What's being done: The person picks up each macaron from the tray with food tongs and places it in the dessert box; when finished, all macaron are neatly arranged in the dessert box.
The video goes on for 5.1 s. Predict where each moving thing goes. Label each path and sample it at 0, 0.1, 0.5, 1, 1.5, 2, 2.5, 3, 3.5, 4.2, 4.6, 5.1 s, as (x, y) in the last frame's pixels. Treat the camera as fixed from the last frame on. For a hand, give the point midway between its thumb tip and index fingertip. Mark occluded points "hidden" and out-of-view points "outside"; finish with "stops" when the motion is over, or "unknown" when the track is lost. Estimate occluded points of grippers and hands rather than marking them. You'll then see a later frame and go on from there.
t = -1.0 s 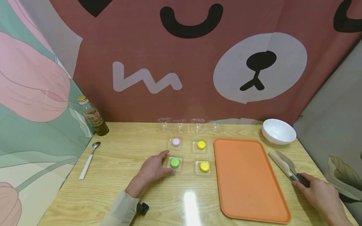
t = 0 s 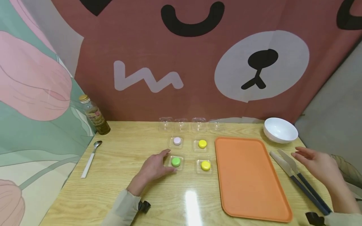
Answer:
right hand: (298, 151) (291, 146) (265, 131) (238, 122) (232, 123) (229, 125) (226, 125) (226, 126) (226, 125) (229, 123) (229, 120) (221, 125)

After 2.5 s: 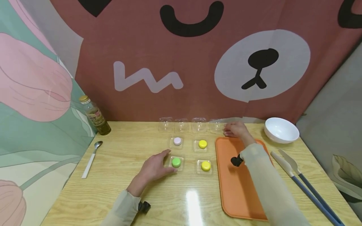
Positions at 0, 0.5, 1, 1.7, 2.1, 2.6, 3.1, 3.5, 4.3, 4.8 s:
clear plastic dessert box lid: (215, 125) (215, 125) (215, 125) (218, 125) (219, 122) (211, 126) (204, 135) (202, 138) (191, 141) (188, 145)
right hand: (227, 125) (226, 126) (226, 125) (229, 123) (230, 120) (222, 125) (217, 133) (214, 136) (203, 138) (197, 141)

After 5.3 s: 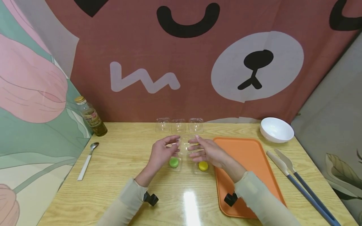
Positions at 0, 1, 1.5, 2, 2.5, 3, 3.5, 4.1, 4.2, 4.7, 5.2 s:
clear plastic dessert box lid: (184, 146) (183, 144) (182, 145) (179, 150) (175, 155) (173, 160) stops
left hand: (182, 141) (179, 139) (179, 144) (178, 147) (172, 153) (171, 158) stops
right hand: (193, 140) (191, 138) (188, 142) (186, 148) (180, 154) (178, 161) stops

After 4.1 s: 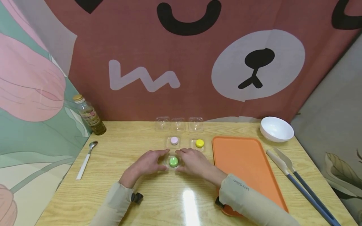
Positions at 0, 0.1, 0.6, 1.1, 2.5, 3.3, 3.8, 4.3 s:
right hand: (177, 161) (177, 161) (178, 161) (178, 160) (207, 119) (203, 124) (204, 124) (203, 120)

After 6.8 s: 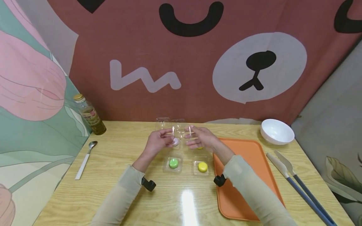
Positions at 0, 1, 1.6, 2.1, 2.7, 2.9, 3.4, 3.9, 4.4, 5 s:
clear plastic dessert box lid: (182, 131) (180, 133) (179, 133) (179, 135) (178, 136) (178, 136) (174, 138) (174, 141) stops
right hand: (189, 128) (188, 128) (185, 130) (185, 133) (185, 135) (184, 137) (179, 138) stops

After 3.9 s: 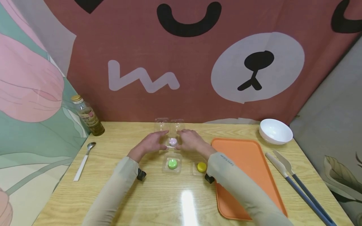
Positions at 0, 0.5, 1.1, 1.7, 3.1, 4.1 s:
left hand: (170, 139) (170, 139) (170, 140) (168, 139) (155, 130) (155, 130)
right hand: (177, 140) (177, 140) (177, 141) (191, 135) unknown

